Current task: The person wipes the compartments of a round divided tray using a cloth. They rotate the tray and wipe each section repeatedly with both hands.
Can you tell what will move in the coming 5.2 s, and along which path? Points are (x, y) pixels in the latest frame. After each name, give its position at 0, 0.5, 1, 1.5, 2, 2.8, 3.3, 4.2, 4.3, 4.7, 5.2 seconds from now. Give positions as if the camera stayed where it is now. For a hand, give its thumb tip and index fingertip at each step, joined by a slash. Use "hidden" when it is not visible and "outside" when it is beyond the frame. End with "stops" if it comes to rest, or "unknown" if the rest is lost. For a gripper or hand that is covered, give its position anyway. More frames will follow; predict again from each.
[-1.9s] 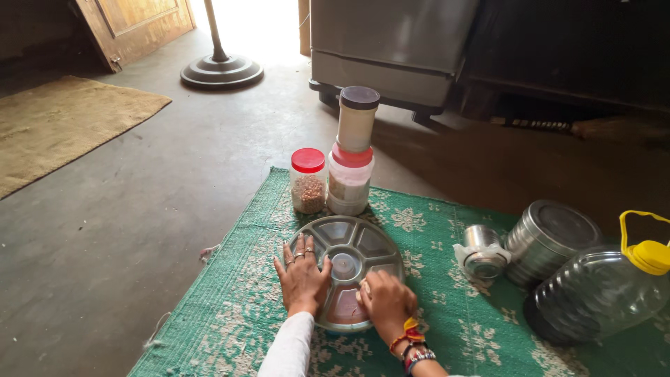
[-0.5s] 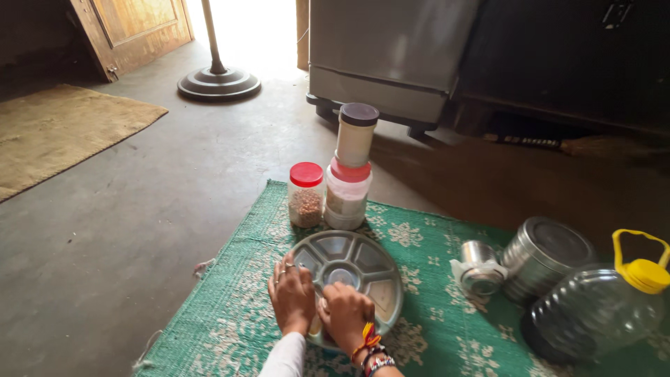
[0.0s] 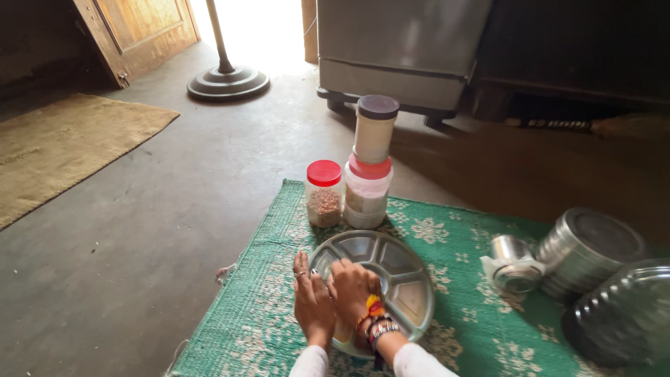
round divided spice tray with lid: (368, 291) (366, 289) (370, 302) (371, 313) (373, 312) (360, 313) (359, 305) (362, 314) (363, 316) (362, 305) (364, 308)
left hand: (314, 273)/(300, 250) (311, 274)/(293, 254) (299, 278)/(282, 259) (332, 281)/(320, 267) (329, 281)/(319, 265) (355, 295)/(336, 263) (349, 288)/(333, 257) (349, 293)/(335, 265) (350, 292)/(336, 266) (348, 284)/(337, 257) (333, 274)/(316, 254)
right hand: (328, 277)/(334, 274) (304, 243)/(311, 240) (310, 317)/(313, 308) (343, 316)/(347, 311) (325, 239)/(331, 237) (379, 293)/(386, 291) (356, 227)/(359, 227) (376, 318)/(384, 314) (373, 295)/(379, 293) (344, 235)/(350, 233) (346, 280)/(351, 278)

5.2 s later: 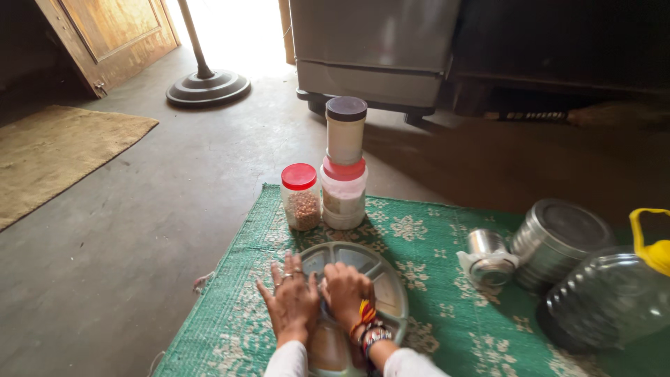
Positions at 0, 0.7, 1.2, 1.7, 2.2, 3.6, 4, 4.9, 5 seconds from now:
left hand: (309, 275)/(293, 256) (288, 273)/(278, 271) (285, 269)/(279, 268) (277, 270)/(270, 259) (279, 257)/(256, 250) (306, 291)/(291, 271) stops
right hand: (323, 281)/(328, 278) (313, 280)/(317, 279) (296, 243)/(300, 241) (304, 340)/(309, 331) (284, 300)/(285, 297) (324, 304)/(327, 302) (300, 242)/(304, 240) (351, 353)/(358, 348) (356, 327)/(364, 323)

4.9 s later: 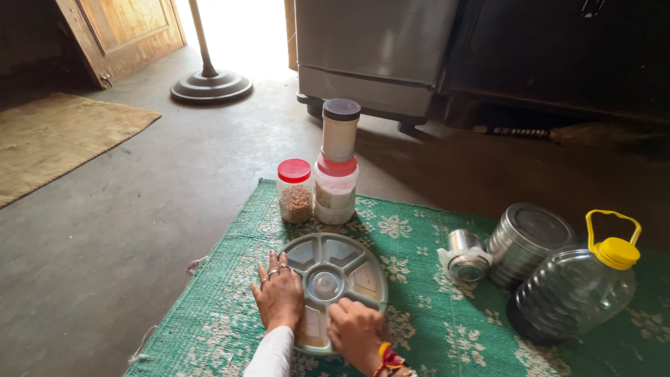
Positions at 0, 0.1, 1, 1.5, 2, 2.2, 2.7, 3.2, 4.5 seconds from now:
beige wiping cloth: hidden hidden (334, 236) (353, 305) (322, 263) hidden hidden hidden hidden
left hand: (294, 271)/(281, 253) (294, 271)/(281, 252) (293, 270)/(279, 250) (294, 269)/(277, 249) (299, 268)/(280, 251) (300, 269)/(281, 249) (289, 267)/(278, 247) (285, 267)/(274, 248) (250, 287)/(244, 272)
right hand: (329, 323)/(336, 318) (336, 301)/(343, 298) (330, 227)/(336, 226) (347, 299)/(353, 299) (316, 240)/(321, 241) (314, 218)/(318, 219) (309, 249)/(317, 249) (311, 324)/(319, 323) (269, 322)/(275, 318)

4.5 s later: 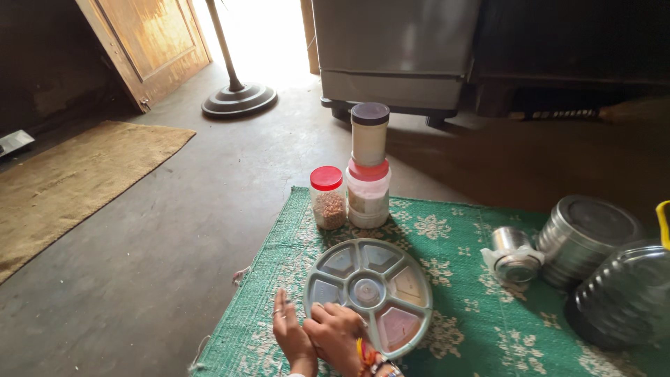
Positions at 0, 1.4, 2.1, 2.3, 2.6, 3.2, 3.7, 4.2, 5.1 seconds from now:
beige wiping cloth: hidden (356, 324) (366, 287) (344, 298) (368, 278) (361, 265) (337, 298) (376, 312) (382, 252)
left hand: (288, 301)/(282, 286) (337, 291)/(320, 270) (325, 285)/(310, 268) (323, 278)/(312, 270) (313, 267)/(298, 262) (310, 278)/(299, 275) (314, 272)/(301, 269) (307, 279)/(296, 277) (313, 279)/(303, 277)
right hand: (309, 337)/(315, 333) (355, 328)/(361, 319) (371, 295)/(358, 280) (348, 305)/(334, 303) (381, 294)/(367, 291) (357, 262)/(355, 244) (341, 305)/(335, 290) (377, 317)/(371, 305) (388, 254)/(377, 248)

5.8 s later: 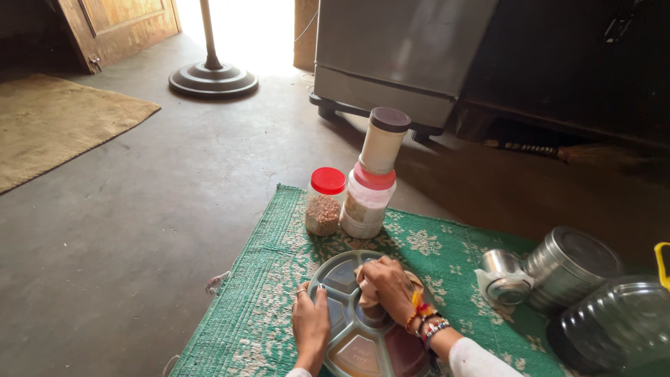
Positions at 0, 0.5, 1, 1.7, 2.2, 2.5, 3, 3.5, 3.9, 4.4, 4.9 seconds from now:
beige wiping cloth: (374, 287) (372, 277) (360, 286) (333, 294) (356, 265) (342, 256) (339, 280) (353, 260) (362, 280) (332, 294) (324, 298)
left hand: (318, 287)/(309, 283) (313, 285)/(306, 283) (313, 285)/(305, 283) (307, 282)/(305, 274) (311, 277)/(306, 274) (315, 274)/(307, 274) (314, 280)/(305, 274) (314, 278)/(302, 274) (308, 277)/(301, 274) (300, 277)/(304, 274) (292, 272)/(310, 272)
right hand: (367, 283)/(360, 278) (359, 273)/(360, 270) (366, 288)/(358, 273) (326, 296)/(328, 283) (349, 287)/(350, 266) (340, 259)/(338, 247) (327, 296)/(321, 285) (352, 256)/(347, 253) (364, 287)/(356, 275) (337, 304)/(328, 287) (325, 301)/(314, 292)

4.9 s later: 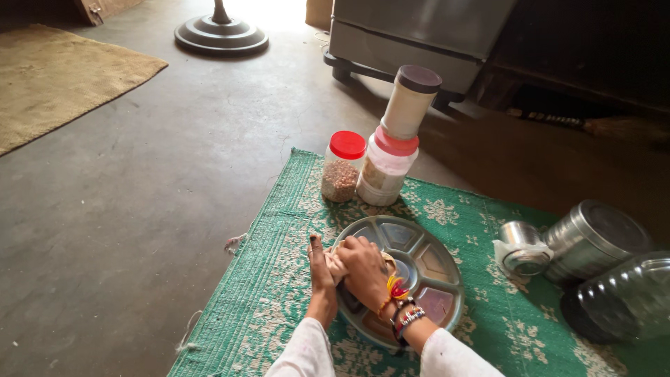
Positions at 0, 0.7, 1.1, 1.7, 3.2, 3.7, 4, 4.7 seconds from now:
beige wiping cloth: (343, 264) (383, 282) (381, 297) (402, 313) (432, 339) (436, 322) (453, 303) (438, 340)
left hand: (312, 238)/(327, 240) (342, 244)/(326, 234) (334, 251)/(325, 236) stops
right hand: (344, 268)/(334, 257) (378, 285)/(368, 279) (375, 313)/(369, 297) (403, 338)/(390, 309) (446, 363)/(429, 328) (430, 317)/(421, 296) (453, 303)/(441, 279) (424, 338)/(417, 311)

